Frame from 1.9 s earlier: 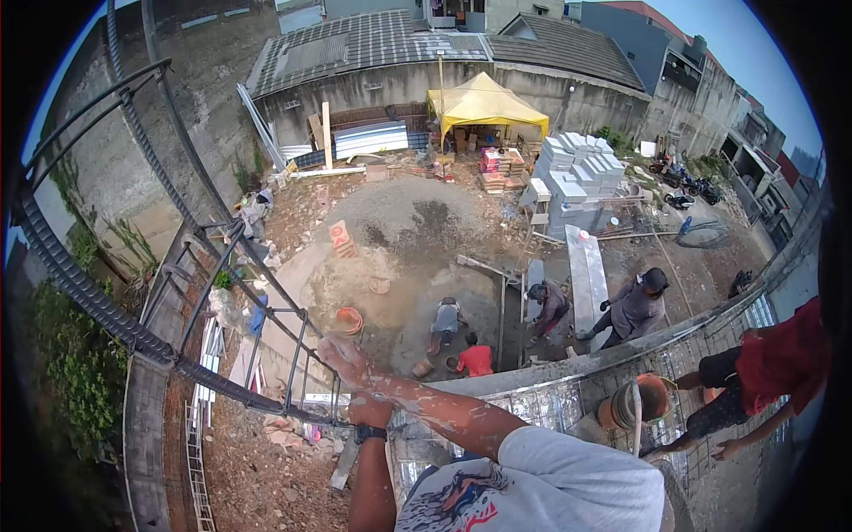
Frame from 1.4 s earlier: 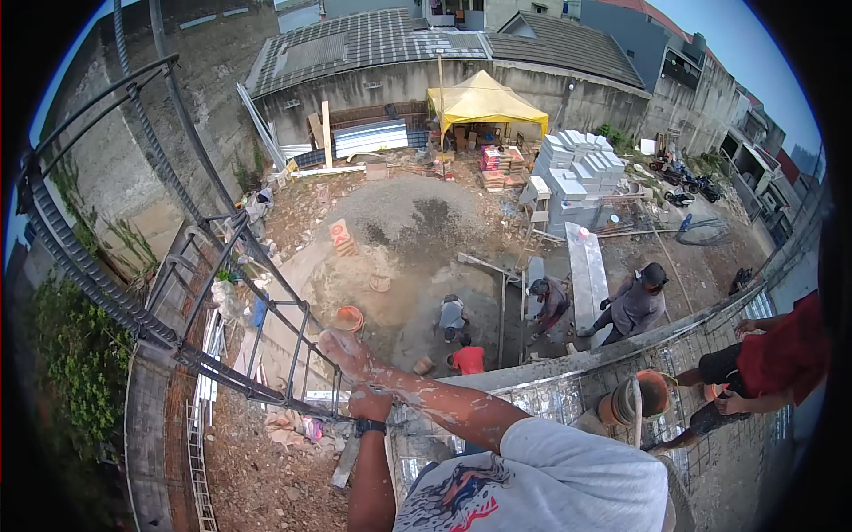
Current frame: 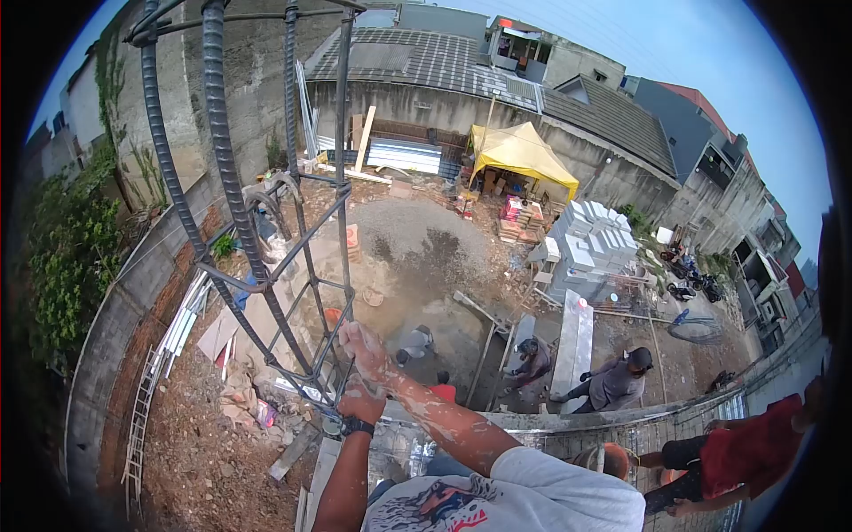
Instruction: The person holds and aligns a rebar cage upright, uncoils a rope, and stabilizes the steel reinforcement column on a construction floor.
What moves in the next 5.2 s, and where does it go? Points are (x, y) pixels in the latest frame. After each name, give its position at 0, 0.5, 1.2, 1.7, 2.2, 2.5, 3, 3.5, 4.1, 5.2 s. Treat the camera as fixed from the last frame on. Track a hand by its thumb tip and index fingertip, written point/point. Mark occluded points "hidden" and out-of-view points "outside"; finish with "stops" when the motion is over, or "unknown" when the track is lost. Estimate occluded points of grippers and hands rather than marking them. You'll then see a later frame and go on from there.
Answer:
left hand: (383, 395)/(356, 384) (385, 399)/(354, 381) (383, 397)/(358, 380) (385, 400)/(357, 380) (385, 399)/(355, 377) (385, 397)/(354, 377) (377, 398)/(352, 386) (366, 400)/(346, 390) (368, 397)/(358, 395) (386, 403)/(380, 391)
right hand: (353, 325)/(345, 343) (352, 326)/(343, 339) (350, 327)/(342, 334) (353, 325)/(346, 333) (344, 327)/(345, 333) (341, 330)/(341, 330) (345, 331)/(349, 321) (354, 339)/(347, 328) (354, 328)/(348, 342) (361, 325)/(353, 335)

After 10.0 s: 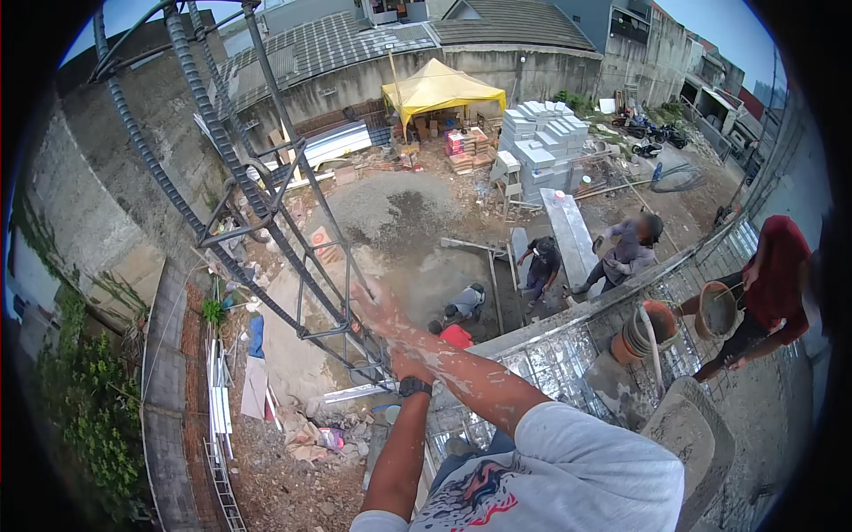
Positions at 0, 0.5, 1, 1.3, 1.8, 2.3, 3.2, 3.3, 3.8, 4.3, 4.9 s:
cement-stained shovel: (596, 430) (596, 430) (596, 430) (596, 430) (596, 430) (596, 430) (596, 430) (596, 430) (596, 430) (600, 430) (608, 412)
left hand: (425, 354)/(399, 344) (415, 351)/(399, 346) (416, 348)/(408, 347) (417, 350)/(405, 344) (433, 351)/(404, 341) (412, 350)/(404, 345) (422, 346)/(401, 339) (419, 346)/(402, 340) (432, 344)/(416, 331) (475, 386)/(454, 372) (511, 362)/(494, 361)
right hand: (353, 285)/(353, 285) (351, 289)/(355, 290) (357, 290)/(357, 291) (358, 287)/(357, 293) (357, 285)/(355, 291) (358, 286)/(357, 288) (357, 287)/(359, 293) (356, 289)/(357, 291) (443, 291)/(441, 285) (576, 418)/(577, 415) (592, 377)/(592, 386)

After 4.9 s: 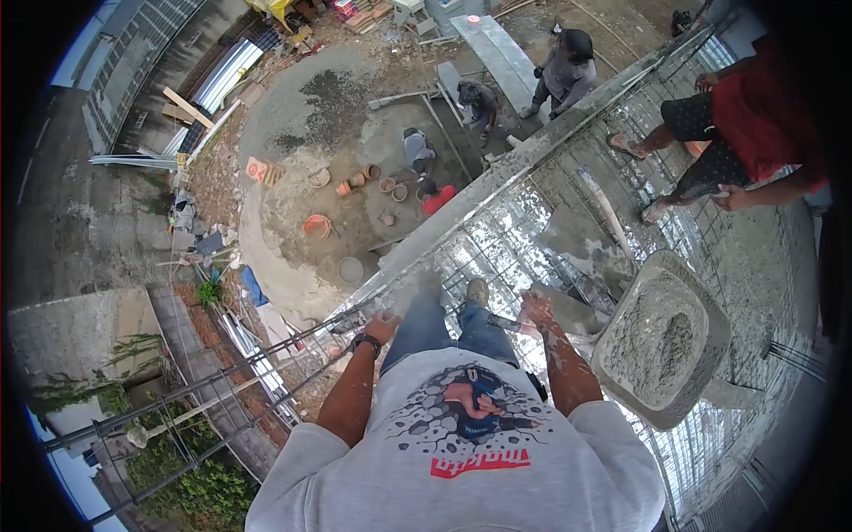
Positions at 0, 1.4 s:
left hand: (401, 319)/(389, 314) (404, 251)/(395, 241)
right hand: (521, 292)/(526, 298) (507, 320)/(501, 328)

